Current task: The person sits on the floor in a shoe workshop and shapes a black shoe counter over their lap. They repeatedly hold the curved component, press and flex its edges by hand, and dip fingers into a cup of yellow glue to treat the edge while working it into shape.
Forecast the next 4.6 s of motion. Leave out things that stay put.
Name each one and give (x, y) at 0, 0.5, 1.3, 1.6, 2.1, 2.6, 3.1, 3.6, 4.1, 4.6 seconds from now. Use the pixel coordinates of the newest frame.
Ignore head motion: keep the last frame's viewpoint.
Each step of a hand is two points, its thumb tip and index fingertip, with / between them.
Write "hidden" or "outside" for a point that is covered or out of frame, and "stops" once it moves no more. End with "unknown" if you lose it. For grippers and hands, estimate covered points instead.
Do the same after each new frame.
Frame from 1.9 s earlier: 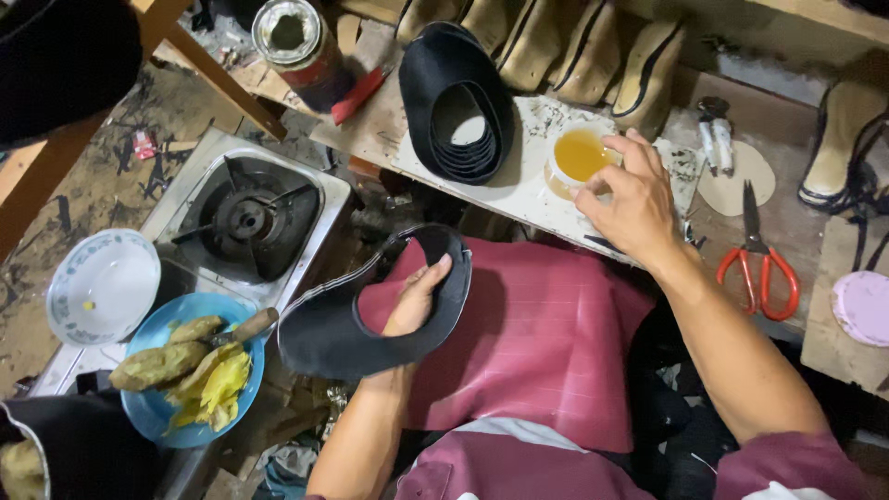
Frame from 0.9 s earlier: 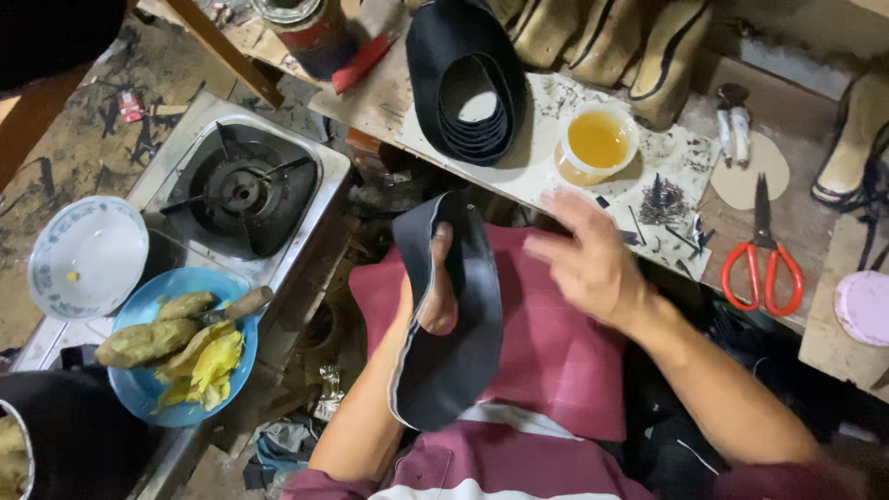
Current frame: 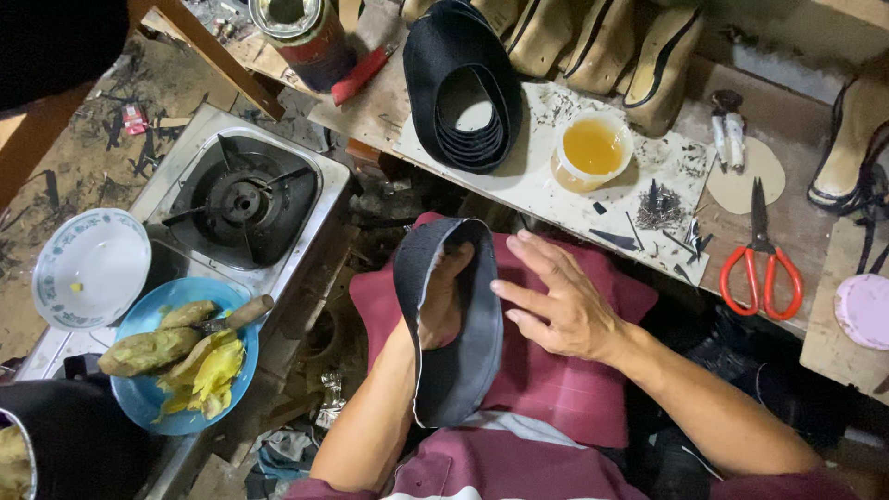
black shoe upper: (465, 340) (466, 342) (478, 341) (476, 342) (478, 324) (470, 331) (488, 327) (463, 303) stops
left hand: (470, 249)/(473, 246) (456, 239)/(456, 236) (479, 288)/(496, 288) (479, 286)/(493, 293) (466, 270)/(477, 280) (469, 290)/(479, 301) (490, 286)/(503, 291) (457, 255)/(477, 259) (469, 283)/(487, 278) (464, 266)/(480, 266)
right hand: (517, 310)/(501, 282) (526, 308)/(505, 295) (529, 294)/(501, 274) (533, 303)/(509, 290) (521, 306)/(509, 265) (576, 188)/(593, 157) (544, 303)/(515, 278) (543, 313)/(521, 294) (540, 298)/(510, 283) (535, 311)/(510, 300)

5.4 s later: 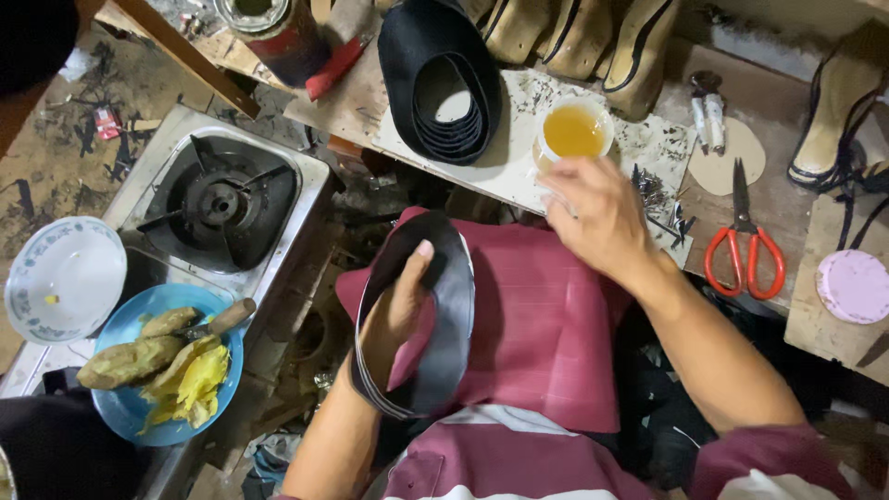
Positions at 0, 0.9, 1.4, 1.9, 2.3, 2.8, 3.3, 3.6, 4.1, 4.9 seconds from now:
black shoe upper: (444, 319) (473, 323) (473, 319) (481, 310) (458, 313) (474, 307) (467, 289) (458, 257) (448, 245) (394, 222)
left hand: (437, 259)/(455, 256) (474, 275)/(486, 255) (467, 268)/(479, 256) (475, 278)/(490, 282) (458, 270)/(465, 285) (475, 271)/(488, 302) (465, 253)/(475, 280) (478, 272)/(491, 272) (475, 270)/(488, 269) (455, 238)/(466, 234)
right hand: (548, 204)/(543, 180) (521, 276)/(499, 254) (525, 275)/(499, 269) (529, 232)/(532, 196) (558, 175)/(574, 144) (526, 285)/(496, 266) (513, 309)/(500, 270) (513, 298)/(501, 269) (519, 317)/(495, 307) (487, 327)/(526, 244)

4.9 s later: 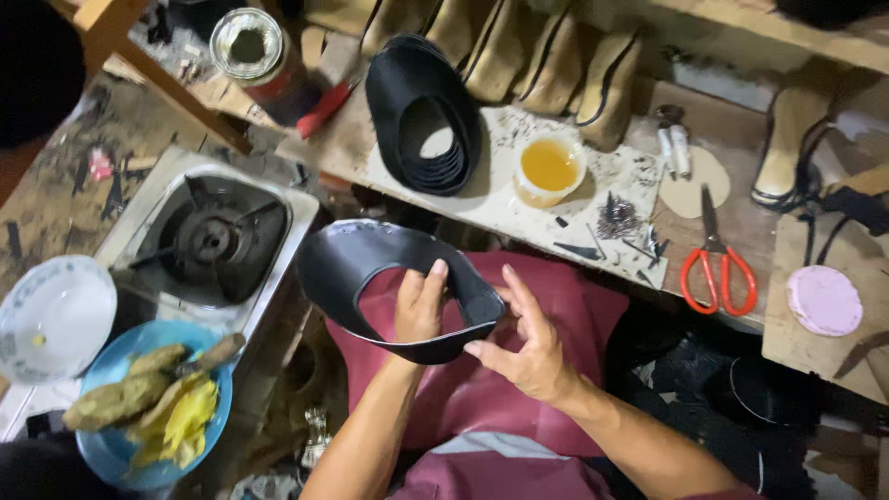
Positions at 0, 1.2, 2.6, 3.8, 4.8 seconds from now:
black shoe upper: (382, 253) outside hidden hidden hidden
left hand: (441, 266)/(452, 262) (440, 299)/(448, 286) (463, 307)/(463, 298) (469, 311)/(455, 291) (472, 327)/(455, 320)
right hand: (474, 351)/(508, 269) outside (501, 294)/(500, 263) (498, 310)/(496, 279) (494, 322)/(493, 299)

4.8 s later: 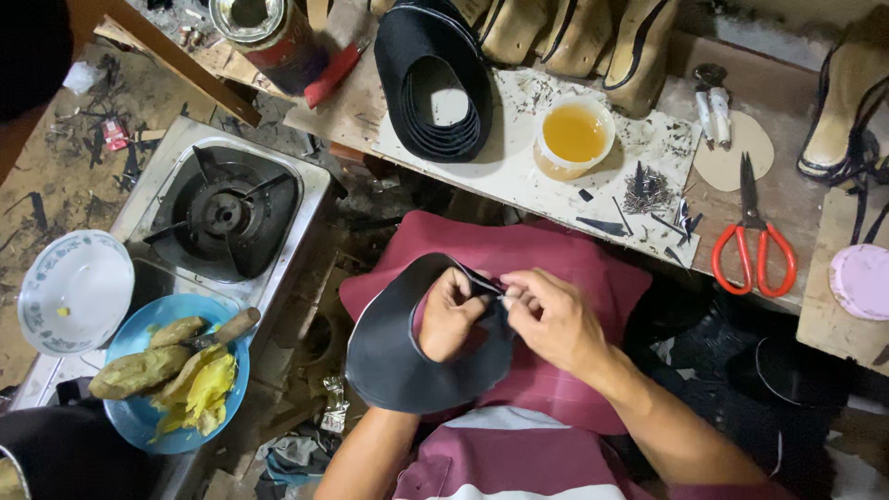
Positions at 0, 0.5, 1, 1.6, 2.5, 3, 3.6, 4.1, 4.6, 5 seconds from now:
black shoe upper: (417, 368) (381, 328) (412, 279) (452, 244) (464, 267) (473, 274) (440, 304) (445, 332) (450, 309) (456, 304)
left hand: (488, 305)/(470, 297) (469, 306)/(460, 276) (453, 300)/(443, 256) (467, 290)/(473, 237) (463, 296)/(478, 243) (457, 290)/(454, 235) (474, 277)/(471, 248) (469, 292)/(479, 238) (458, 278)/(454, 231) (468, 262)/(458, 220)
right hand: (511, 301)/(510, 277) (513, 285)/(514, 254) (565, 176)/(584, 144) (529, 276)/(487, 264) (541, 298)/(494, 289) (565, 182)/(578, 135) (525, 297)/(501, 277) (528, 314)/(506, 303) (563, 176)/(578, 131) (529, 282)/(517, 256)

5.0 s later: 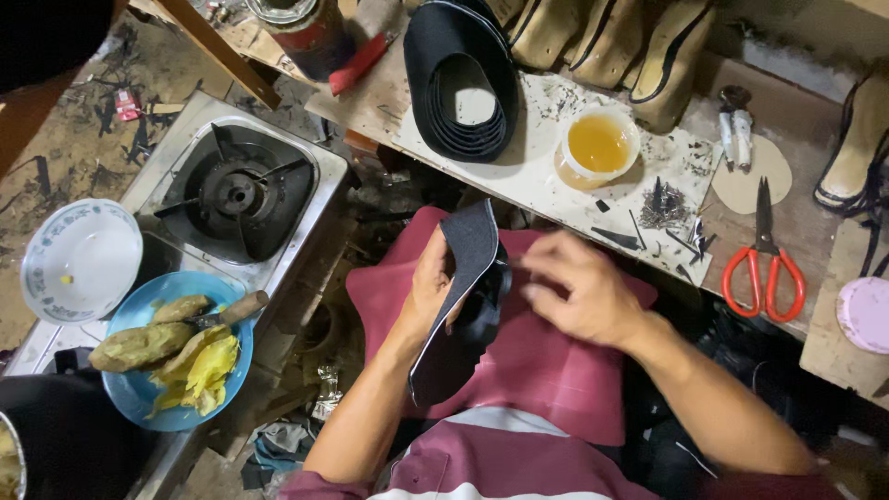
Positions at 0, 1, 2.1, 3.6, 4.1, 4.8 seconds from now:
black shoe upper: (465, 306) (485, 298) (503, 328) (489, 326) (483, 326) (484, 295)
left hand: (481, 265)/(474, 223) (465, 269)/(473, 227) (484, 292)/(454, 260) (494, 287)/(505, 285) (488, 272)/(495, 268) (463, 265)/(471, 258)
right hand: (539, 290)/(530, 263) (534, 313)/(528, 302) (503, 292)/(515, 236) (541, 288)/(526, 232) (546, 301)/(510, 291) (559, 286)/(536, 277)

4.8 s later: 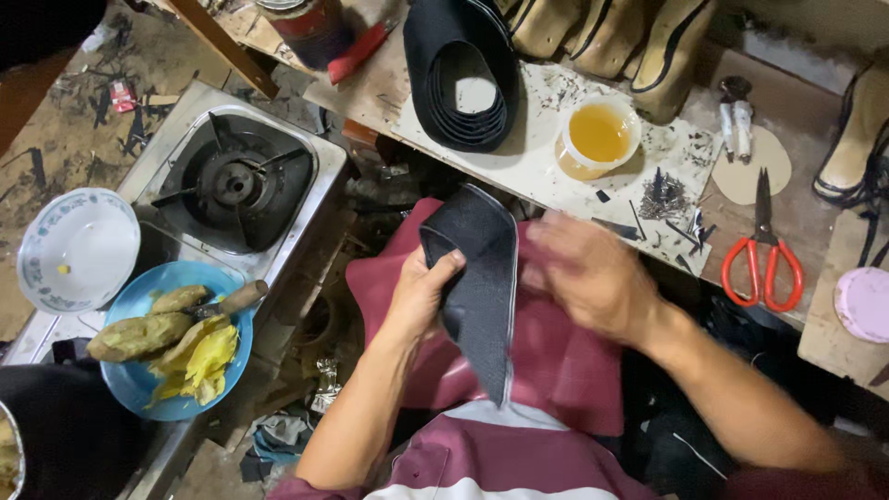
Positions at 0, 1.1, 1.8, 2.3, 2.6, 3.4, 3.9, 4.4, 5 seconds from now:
black shoe upper: (483, 285) (476, 321) (476, 314) (451, 339) (478, 338) (483, 321) (474, 329) (473, 329) (482, 335)
left hand: (462, 254)/(469, 248) (480, 256)/(488, 253) (442, 233)/(452, 224) (432, 238)/(442, 237) (462, 241)/(472, 241) (444, 217)/(454, 219) (465, 262)/(471, 275) (469, 263)/(484, 261) (487, 268)/(503, 272)
right hand: (558, 275)/(536, 266) (534, 283)/(507, 276) (565, 254)/(542, 242) (582, 172)/(598, 152) (532, 289)/(519, 257) (529, 295)/(508, 269) (557, 193)/(574, 152) (562, 256)/(558, 234) (554, 295)/(523, 279)

